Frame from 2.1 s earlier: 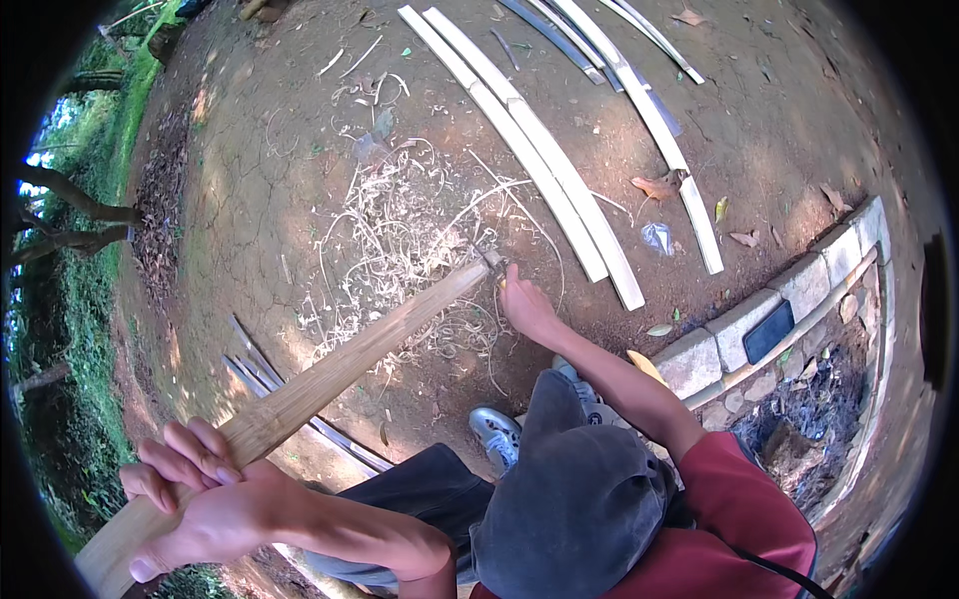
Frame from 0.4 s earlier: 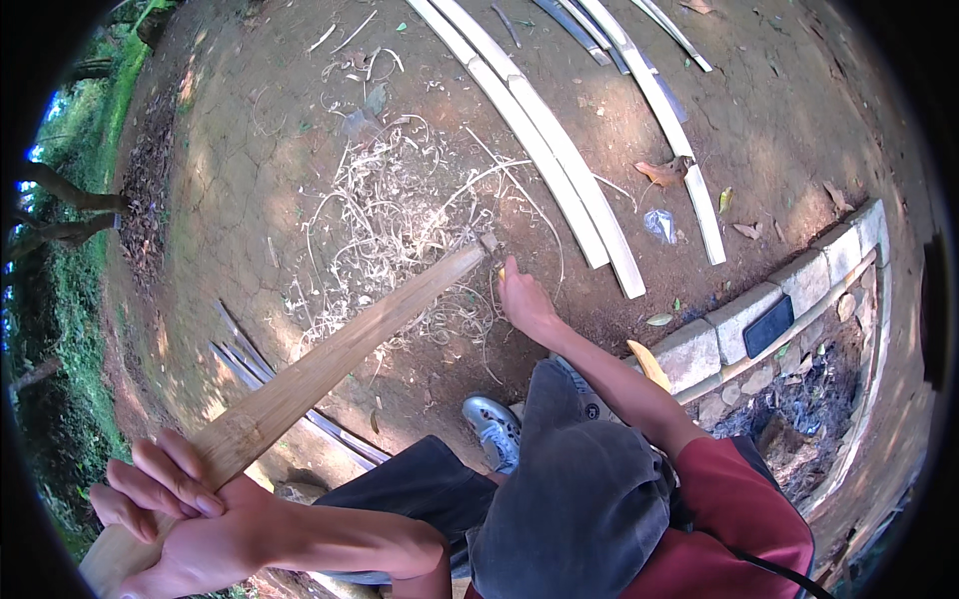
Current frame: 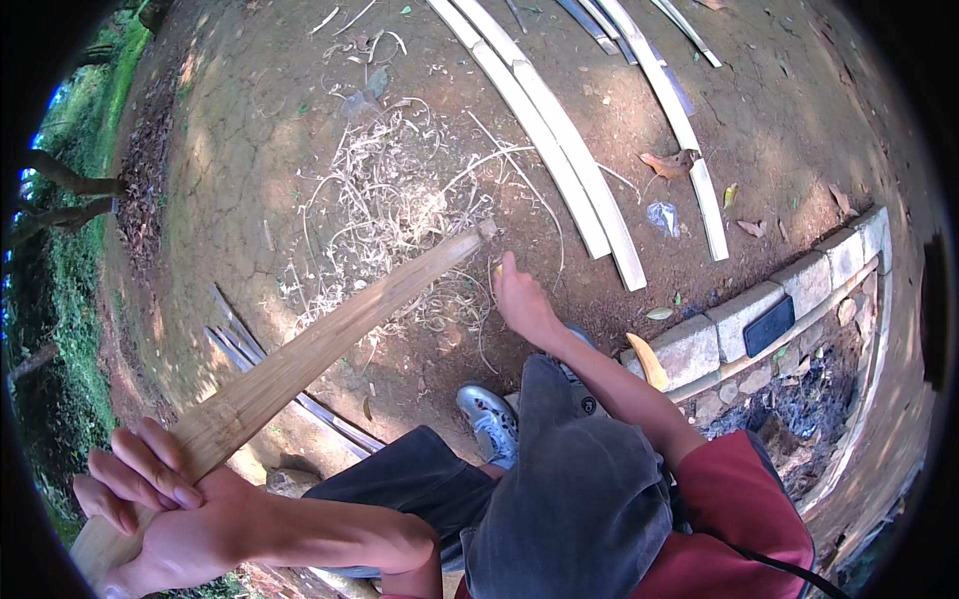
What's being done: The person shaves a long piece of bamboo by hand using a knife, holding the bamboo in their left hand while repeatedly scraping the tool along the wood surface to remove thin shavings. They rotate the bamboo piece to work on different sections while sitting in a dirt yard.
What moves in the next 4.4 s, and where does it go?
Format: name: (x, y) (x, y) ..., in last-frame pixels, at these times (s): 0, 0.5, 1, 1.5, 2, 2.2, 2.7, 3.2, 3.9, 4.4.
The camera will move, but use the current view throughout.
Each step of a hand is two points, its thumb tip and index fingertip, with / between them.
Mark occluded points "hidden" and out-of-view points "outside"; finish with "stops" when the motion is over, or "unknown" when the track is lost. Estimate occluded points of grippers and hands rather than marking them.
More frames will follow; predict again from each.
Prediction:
long tan bamboo slat: (288, 371) (250, 400) (255, 386) (249, 387) (248, 400) (243, 404) (254, 400) (269, 393) (277, 372) (277, 369)
yellow-handled knife: (493, 252) (489, 244) (466, 253) (472, 240) (484, 229) (495, 241) (483, 234) (485, 237) (495, 227) (501, 223)
right hand: (497, 280)/(507, 270) (497, 269)/(509, 262) (479, 284)/(484, 265) (488, 274)/(499, 264) (494, 270)/(504, 261) (503, 269)/(512, 262) (490, 265)/(502, 258) (495, 261)/(505, 253) (504, 251)/(514, 239) (506, 253)/(518, 249)

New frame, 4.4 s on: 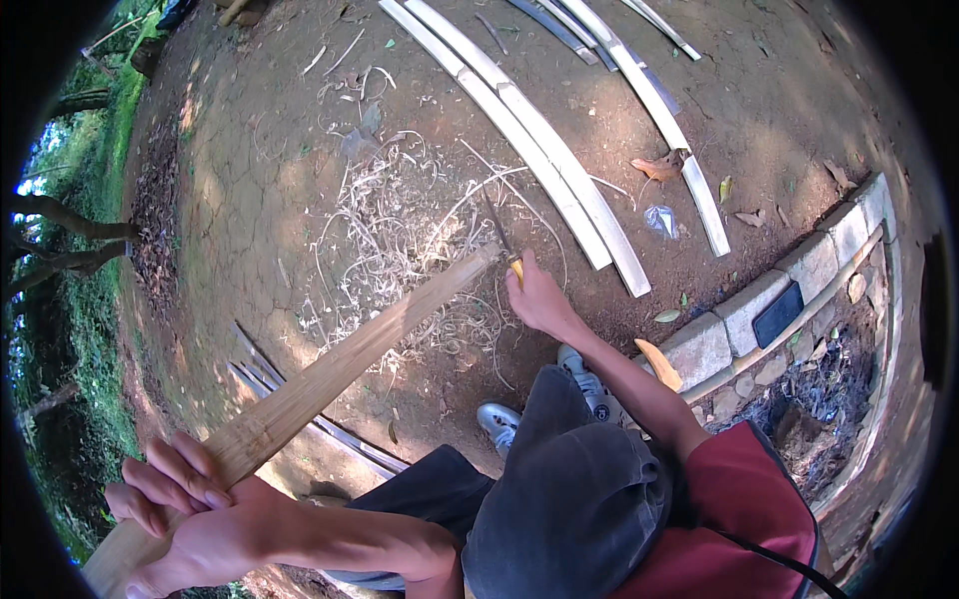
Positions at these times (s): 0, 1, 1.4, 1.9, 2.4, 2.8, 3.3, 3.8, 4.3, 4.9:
long tan bamboo slat: (300, 398) (319, 393) (315, 391) (313, 393) (313, 395) (303, 401) (301, 390) (309, 383) (308, 383) (303, 398)
yellow-handled knife: (505, 244) (492, 261) (495, 263) (497, 261) (494, 244) (499, 244) (500, 248) (500, 265) (502, 251) (503, 243)

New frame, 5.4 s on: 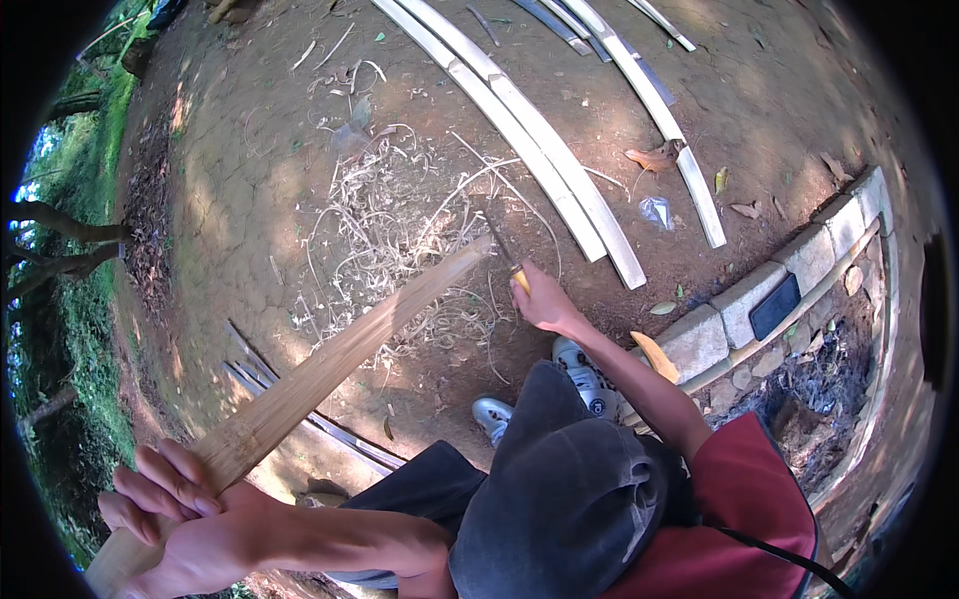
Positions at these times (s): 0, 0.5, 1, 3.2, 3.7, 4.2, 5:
long tan bamboo slat: (295, 395) (303, 404) (291, 411) hidden hidden (327, 368) (317, 357)
yellow-handled knife: (505, 253) (495, 266) (496, 259) (481, 256) stops

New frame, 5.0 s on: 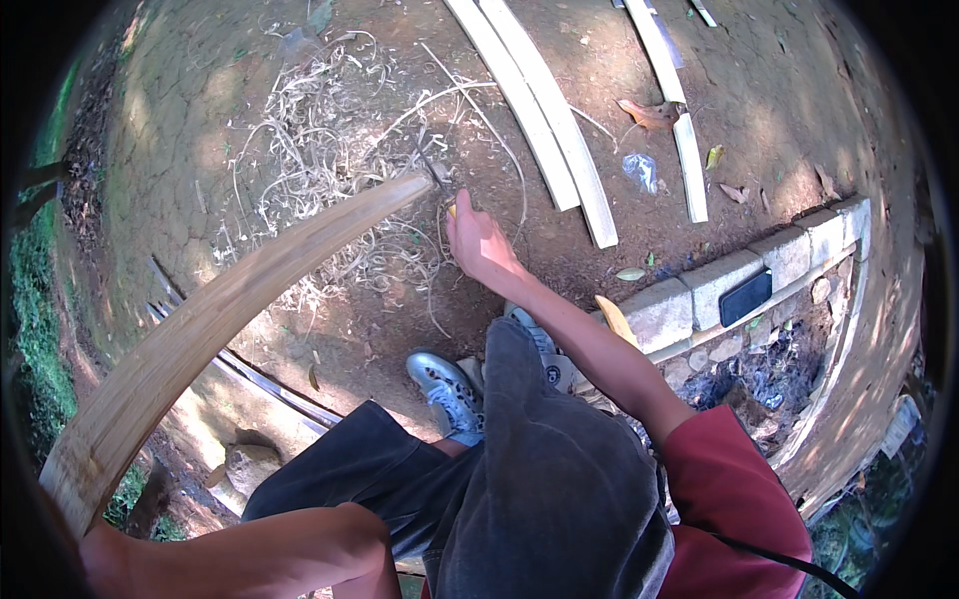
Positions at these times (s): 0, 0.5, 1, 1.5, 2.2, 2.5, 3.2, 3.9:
long tan bamboo slat: (214, 314) (219, 302) (218, 304) (214, 303) (214, 290) (211, 297) (195, 292) (194, 296)
yellow-handled knife: (441, 189) (433, 188) (434, 185) (450, 182) (446, 192) (444, 189) (438, 166) (448, 161)
right hand: (450, 221)/(462, 216) (446, 216)/(456, 210) (453, 215)/(457, 205) (466, 205)/(474, 199) (457, 223)/(468, 216) (464, 218)/(471, 209) (449, 209)/(460, 199) (460, 198)/(471, 191)

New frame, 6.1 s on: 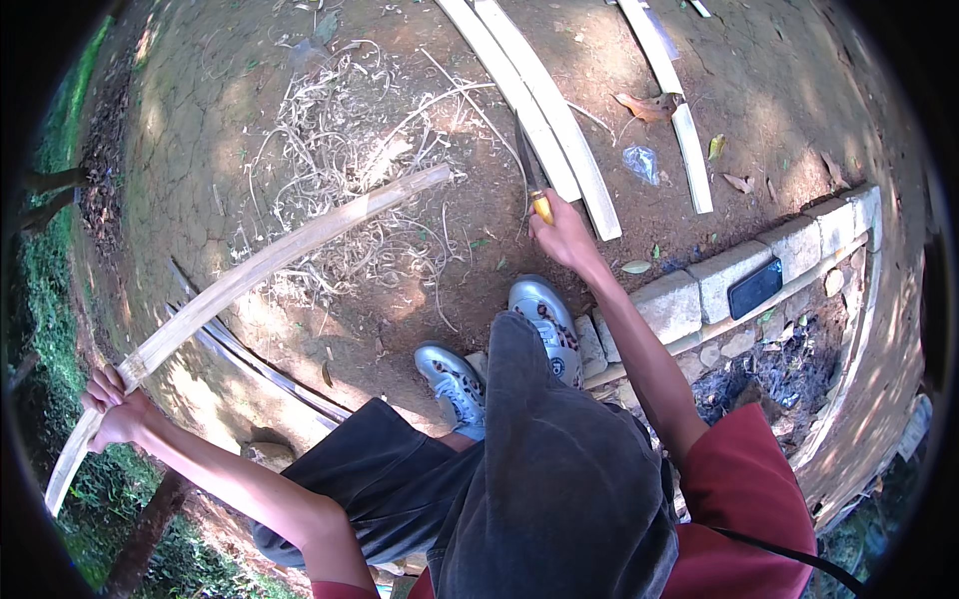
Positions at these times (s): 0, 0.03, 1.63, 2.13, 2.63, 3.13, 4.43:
long tan bamboo slat: (240, 280) (240, 281) (129, 375) (158, 424) (152, 429) (146, 434) (128, 448)
yellow-handled knife: (529, 172) (527, 171) (351, 222) (354, 231) (331, 226) (326, 236) (328, 234)
left hand: (88, 452)/(101, 410) (91, 451)/(104, 409) (72, 502)/(77, 440) (127, 558)/(124, 492) (127, 571)/(116, 500) (124, 578)/(111, 504) unknown
right hand: (534, 216)/(536, 212) (532, 213)/(534, 209) (370, 257)/(385, 244) (367, 262)/(374, 258) (353, 258)/(363, 237) (336, 282)/(347, 283) (349, 267)/(360, 244)

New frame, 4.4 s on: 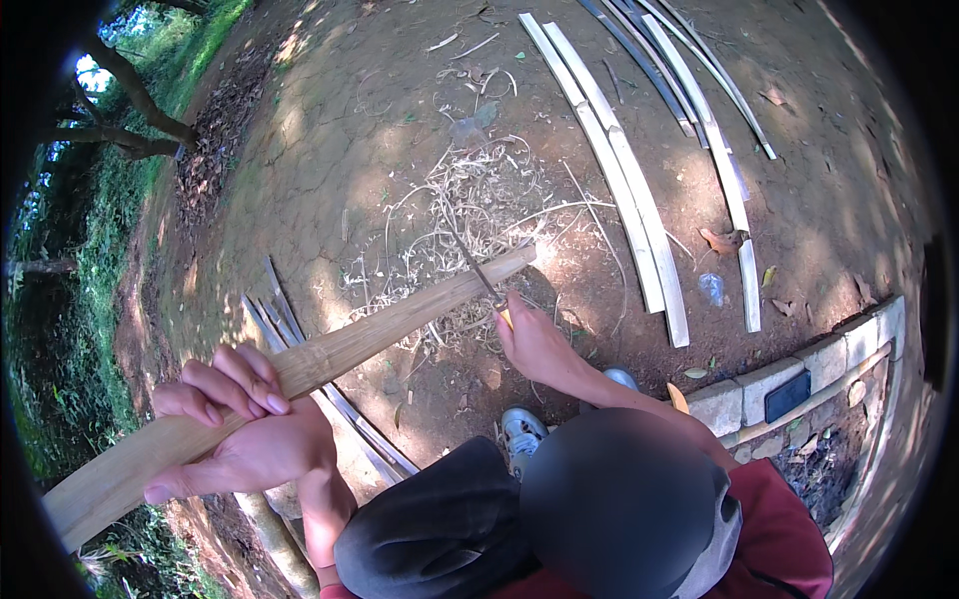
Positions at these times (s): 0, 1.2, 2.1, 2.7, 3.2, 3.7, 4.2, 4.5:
long tan bamboo slat: (303, 368) (323, 322) (344, 346) (341, 334) (329, 329) (323, 338) (324, 333) (323, 323)
yellow-handled knife: (487, 286) (502, 277) (492, 290) (513, 280) (496, 289) (549, 265) (518, 267) (511, 278)
left hand: (154, 506)/(207, 411) (144, 459)/(203, 364) (175, 509)/(226, 401) (163, 486)/(220, 381) (151, 462)/(210, 363) (154, 474)/(208, 374) (151, 476)/(202, 380) (144, 445)/(201, 358)
right hand: (499, 316)/(509, 302) (517, 313)/(529, 301) (513, 325)/(526, 316) (522, 311)/(537, 303) (515, 317)/(529, 303) (555, 293)/(564, 291) (526, 297)/(538, 288) (523, 304)/(535, 283)

